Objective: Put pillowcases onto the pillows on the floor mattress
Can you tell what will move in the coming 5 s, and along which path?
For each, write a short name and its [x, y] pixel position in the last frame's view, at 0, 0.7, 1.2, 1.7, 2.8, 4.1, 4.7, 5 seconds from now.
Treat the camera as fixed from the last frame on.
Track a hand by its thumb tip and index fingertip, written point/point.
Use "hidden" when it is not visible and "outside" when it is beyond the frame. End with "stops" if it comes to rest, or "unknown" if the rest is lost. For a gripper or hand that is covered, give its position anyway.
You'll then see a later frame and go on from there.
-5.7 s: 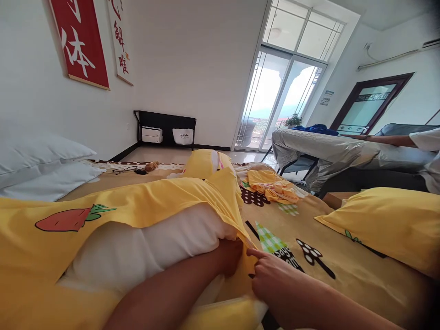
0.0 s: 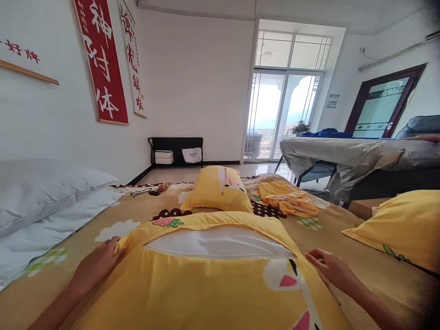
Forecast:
pillow in yellow rabbit-and-carrot pillowcase: [210, 275] [213, 275] [214, 273] [219, 273] [209, 266] [212, 276] [212, 282] [211, 282]
left hand: [130, 243]/[125, 246] [157, 246]/[149, 248] [158, 212]/[156, 223] [162, 235]/[170, 224] [152, 211]/[150, 219] [217, 239]/[216, 227] [179, 228]/[183, 225] [153, 270]/[162, 247]
right hand: [299, 252]/[305, 261] [276, 242]/[277, 249] [286, 223]/[283, 229] [280, 227]/[284, 236] [272, 211]/[275, 219] [229, 232]/[227, 225] [256, 226]/[253, 220] [263, 286]/[248, 254]

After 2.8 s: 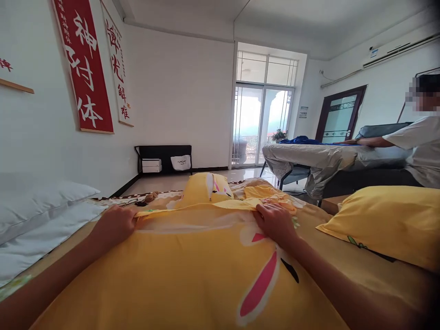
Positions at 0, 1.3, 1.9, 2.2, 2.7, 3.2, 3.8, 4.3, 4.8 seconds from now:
pillow in yellow rabbit-and-carrot pillowcase: [196, 270] [201, 282] [201, 288] [199, 286] [198, 288] [203, 287] [214, 275] [210, 266] [205, 265]
left hand: [138, 221]/[136, 230] [204, 244]/[204, 232] [166, 236]/[171, 233] [139, 282]/[149, 258] [192, 282]/[198, 257] [177, 278]/[169, 279] [178, 252]/[171, 262] [271, 255]/[267, 255] [267, 264]/[268, 251]
right hand: [252, 212]/[256, 219] [216, 236]/[214, 229] [240, 227]/[238, 223] [247, 283]/[233, 255] [211, 271]/[204, 256] [262, 262]/[262, 266] [273, 246]/[266, 242] [272, 242]/[272, 246] [274, 241]/[272, 245]

